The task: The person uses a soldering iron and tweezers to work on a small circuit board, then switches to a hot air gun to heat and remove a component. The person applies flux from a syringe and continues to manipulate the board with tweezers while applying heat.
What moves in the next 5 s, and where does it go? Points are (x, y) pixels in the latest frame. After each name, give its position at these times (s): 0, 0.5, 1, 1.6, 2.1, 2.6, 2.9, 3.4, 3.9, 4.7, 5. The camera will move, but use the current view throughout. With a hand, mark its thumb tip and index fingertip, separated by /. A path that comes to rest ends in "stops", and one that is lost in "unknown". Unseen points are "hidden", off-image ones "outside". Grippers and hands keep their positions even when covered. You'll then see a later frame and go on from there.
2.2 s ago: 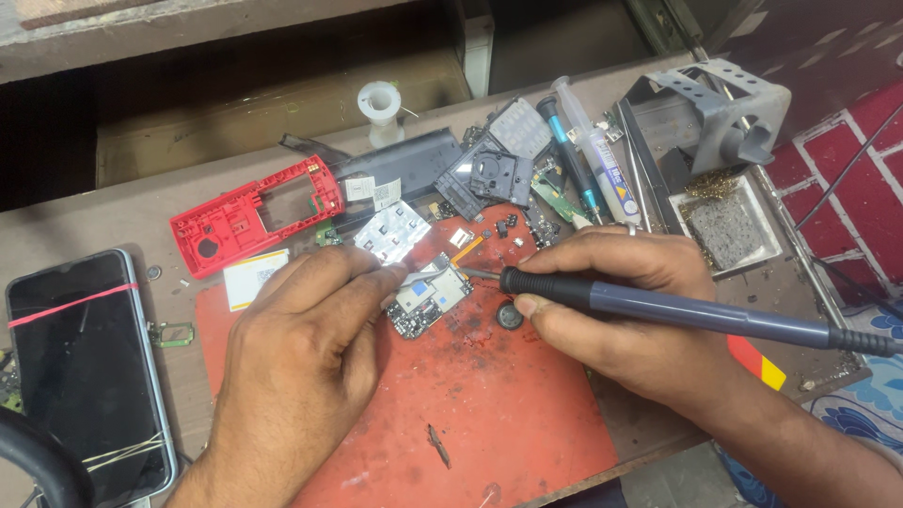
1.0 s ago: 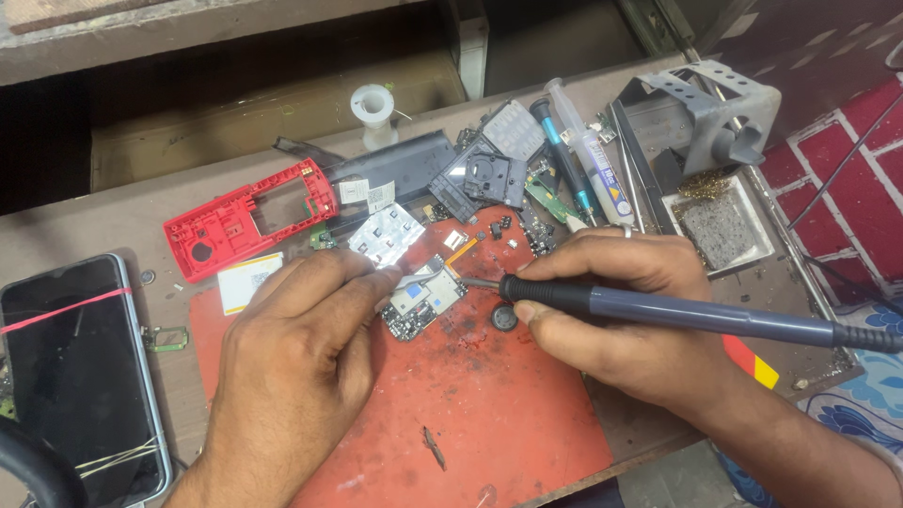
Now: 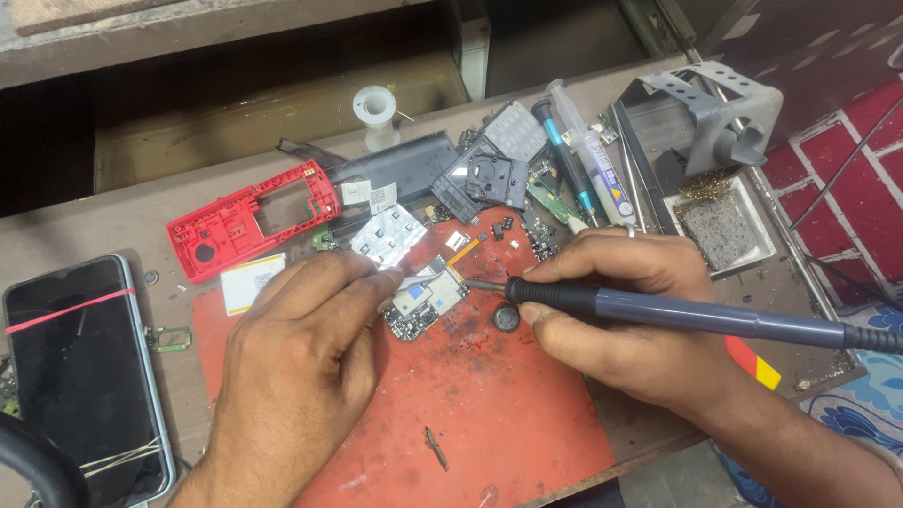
blue soldering iron: (666, 310) (665, 309) (664, 308) (664, 307) (661, 304) (660, 306) (657, 299) (648, 301) (651, 305) (659, 308) (661, 310)
right hand: (538, 314)/(530, 289) (535, 310)/(526, 286) (537, 311)/(524, 287) (536, 309)/(527, 284) (534, 307)/(525, 282) (535, 312)/(526, 287) (529, 301)/(516, 273) (522, 300)/(509, 269) (524, 302)/(511, 274) (531, 310)/(521, 286) (534, 313)/(525, 288)

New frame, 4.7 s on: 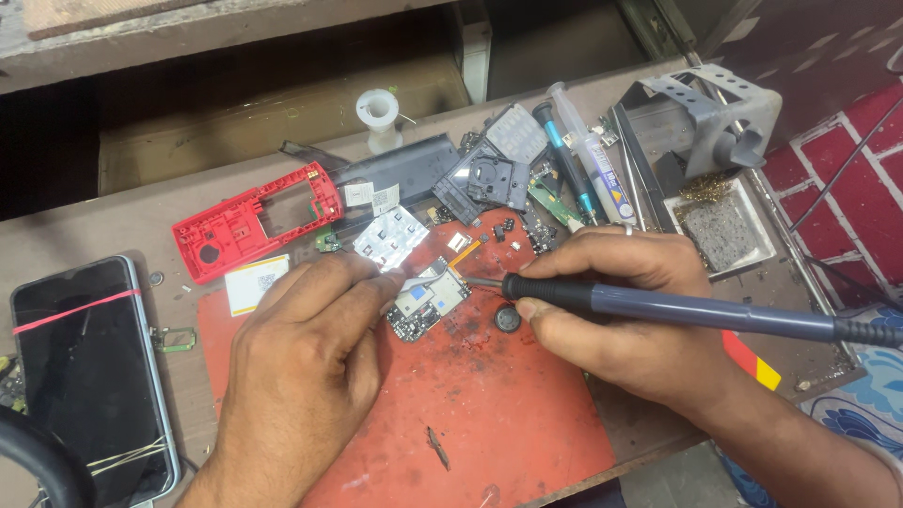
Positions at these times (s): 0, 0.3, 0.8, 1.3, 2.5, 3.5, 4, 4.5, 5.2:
blue soldering iron: (660, 308) (663, 310) (702, 297) (705, 314) (601, 296) (635, 338) (627, 350) (653, 354) (680, 363)
curved metal tweezers: (411, 282) (410, 283) (405, 288) (408, 317) (380, 293) (408, 319) (399, 324) (414, 315) (395, 311)
small phone circuit board: (427, 301) (427, 301) (425, 304) (434, 298) (431, 307) (446, 315) (431, 330) (432, 318) (457, 326)
left hand: (372, 317)/(391, 284) (373, 315)/(392, 282) (370, 318)/(392, 278) (430, 336)/(406, 281) (395, 318)/(410, 308) (423, 329)/(411, 304) (396, 341)/(388, 315) (425, 365)/(407, 320) (428, 341)/(401, 305)
right hand: (533, 310)/(524, 285) (536, 312)/(527, 288) (566, 288)/(564, 262) (584, 271)/(592, 233) (484, 298)/(529, 211) (527, 302)/(550, 261) (533, 304)/(543, 272) (557, 312)/(568, 273) (593, 296)/(589, 241)

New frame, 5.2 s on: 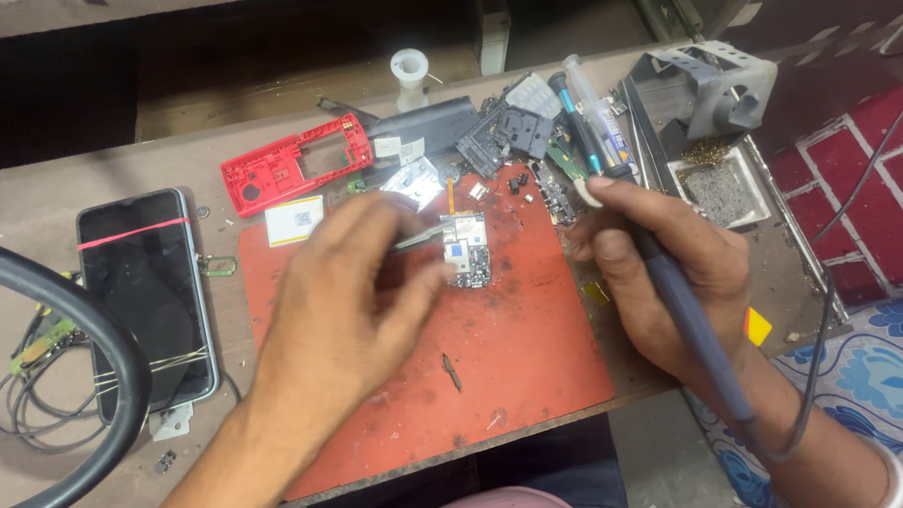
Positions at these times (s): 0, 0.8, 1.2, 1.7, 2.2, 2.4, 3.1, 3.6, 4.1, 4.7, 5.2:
blue soldering iron: (674, 289) (709, 256) (714, 247) (874, 212) (869, 201) (853, 213) (863, 188) (851, 201) outside outside outside
curved metal tweezers: (415, 241) (419, 243) (365, 248) (542, 136) (689, 73) (694, 72) (696, 66) (697, 67) (697, 68) (673, 35) (666, 59)
left hand: (444, 269)/(420, 238) (401, 265)/(417, 235) (350, 268)/(357, 232) (527, 170)/(535, 129) (676, 98)/(676, 68) (681, 93)/(682, 49) (683, 88)/(684, 47) (685, 89)/(689, 44) (677, 89)/(679, 57) (662, 47)/outside (636, 75)/(677, 29)
right hand: (598, 231)/(595, 180) (600, 243)/(593, 216) (612, 233)/(599, 224) (766, 205)/(758, 171) (730, 167)/(741, 146) (728, 155)/(738, 149) (743, 153)/(741, 143) (729, 153)/(732, 144) (854, 169)/(834, 166) outside/(884, 155) (828, 98)/(845, 87)

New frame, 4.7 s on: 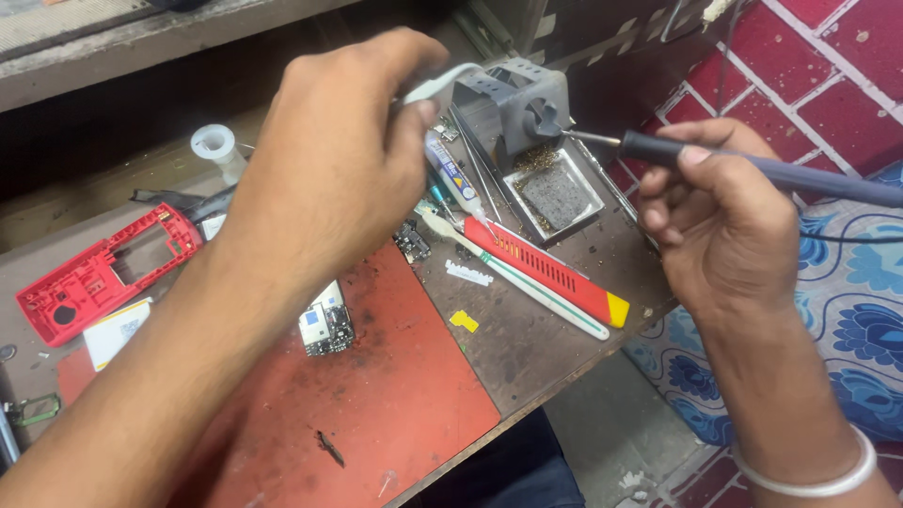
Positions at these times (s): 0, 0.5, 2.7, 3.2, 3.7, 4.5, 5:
blue soldering iron: (762, 169) (709, 98) hidden (454, 206) stops
curved metal tweezers: (430, 87) (412, 118) hidden hidden hidden outside outside
left hand: (423, 100)/(436, 50) (388, 139)/(413, 90) unknown
right hand: (699, 156)/(679, 141) (598, 109)/(610, 95) outside outside outside outside outside

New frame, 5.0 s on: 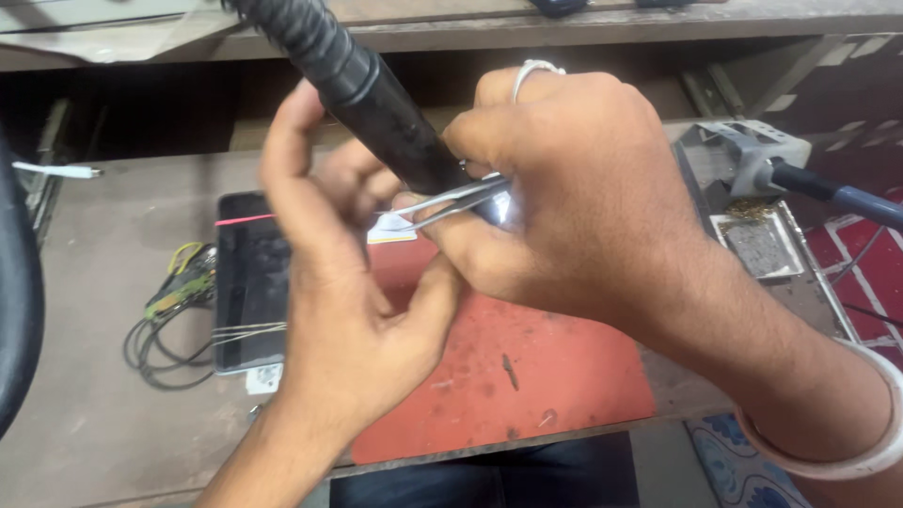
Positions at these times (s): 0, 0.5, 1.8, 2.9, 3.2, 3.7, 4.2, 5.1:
curved metal tweezers: (459, 198) (554, 148) (687, 230) (609, 242) (616, 279) (652, 259) (651, 221) (638, 268)
black hot air gun: (395, 127) (443, 88) (398, 142) (411, 161) (408, 159) stops
left hand: (440, 252)/(306, 114) (505, 178)/(346, 23) (452, 161)/(298, 72) (486, 189)/(310, 71) (482, 190)/(308, 78) (479, 191)/(308, 79) (470, 192)/(307, 90) (476, 188)/(314, 82)
right hand: (454, 214)/(472, 179) (549, 235)/(564, 126) (682, 238)/(688, 220) (631, 245)/(617, 232) (628, 291)/(611, 274) (650, 264)/(638, 224) (640, 236)/(646, 212) (653, 270)/(598, 246)

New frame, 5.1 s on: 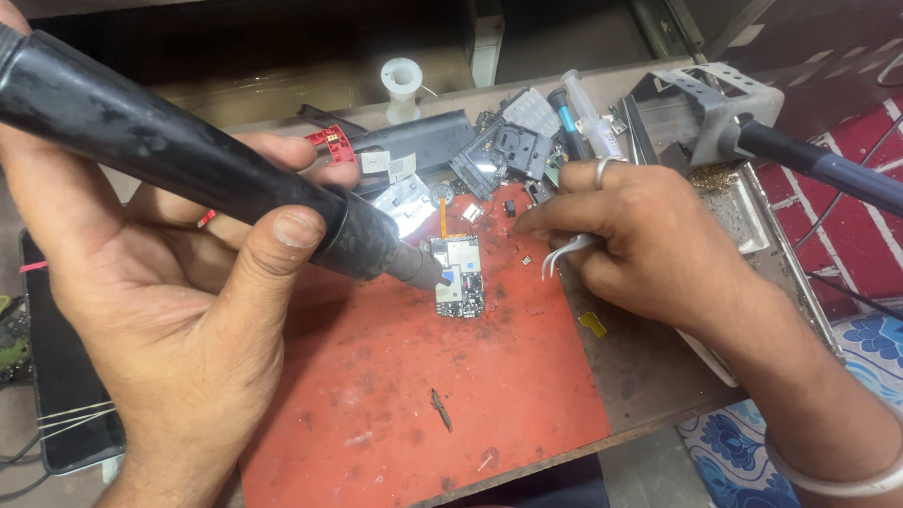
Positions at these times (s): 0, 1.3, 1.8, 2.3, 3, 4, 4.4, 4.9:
curved metal tweezers: (571, 247) (612, 187) (564, 227) stops
black hot air gun: (205, 162) (215, 166) (224, 168) (224, 174) (229, 171) (233, 175) (241, 180) (229, 176)
flux syringe: (594, 121) (594, 121) (594, 121) (598, 121) (672, 167) (623, 263) (616, 273) (726, 248)
left hand: (314, 196)/(25, 51) (310, 196)/(136, 88) (315, 195)/(157, 105) (318, 201)/(8, 56) (319, 197)/(25, 38) (327, 211)/(33, 43) (332, 209)/(48, 49) (327, 205)/(31, 36)
right hand: (590, 246)/(525, 226) (603, 204)/(599, 178) (628, 150)/(646, 129) (606, 158)/(633, 90) (638, 226)/(833, 109) (581, 283)/(754, 198) (569, 293)/(735, 214) (649, 260)/(764, 216)

